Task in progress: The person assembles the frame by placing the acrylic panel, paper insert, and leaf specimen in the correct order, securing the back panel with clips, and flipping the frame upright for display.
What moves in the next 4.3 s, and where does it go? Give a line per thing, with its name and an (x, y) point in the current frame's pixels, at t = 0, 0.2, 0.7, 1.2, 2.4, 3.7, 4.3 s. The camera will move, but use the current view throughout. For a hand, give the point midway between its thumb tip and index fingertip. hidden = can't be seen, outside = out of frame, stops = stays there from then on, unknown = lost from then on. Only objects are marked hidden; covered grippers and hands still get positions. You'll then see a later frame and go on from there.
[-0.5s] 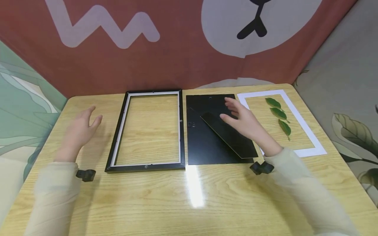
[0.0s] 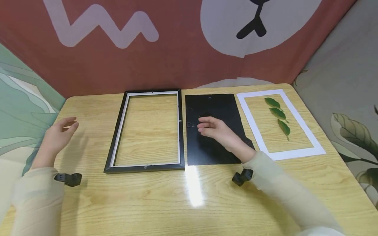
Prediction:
left hand: (78, 119) (72, 124) (62, 136) (58, 144) (54, 147) (51, 147) (41, 142)
right hand: (202, 125) (195, 132) (186, 141) stops

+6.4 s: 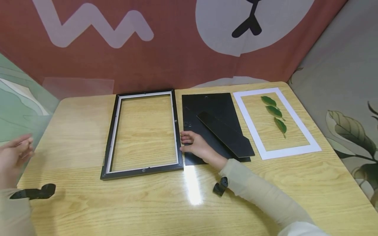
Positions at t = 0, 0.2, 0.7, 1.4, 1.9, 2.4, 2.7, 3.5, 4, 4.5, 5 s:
clear acrylic panel: (75, 125) (84, 124) (104, 122) (120, 126) (129, 129) (134, 128) (137, 128) (143, 128) stops

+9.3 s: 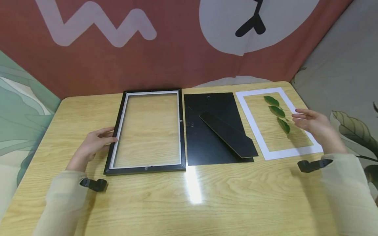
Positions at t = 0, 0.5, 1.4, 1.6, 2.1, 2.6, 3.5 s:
right hand: (295, 113) (313, 121) (317, 130) (316, 132) stops

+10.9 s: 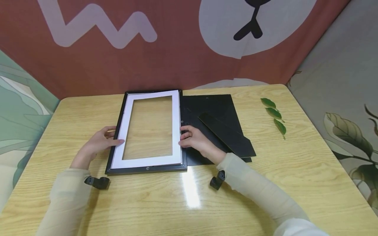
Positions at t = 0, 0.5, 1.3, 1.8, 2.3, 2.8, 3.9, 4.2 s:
right hand: (181, 136) (181, 135) (181, 142) (194, 135) (229, 122) (268, 116) (289, 130) (286, 130)

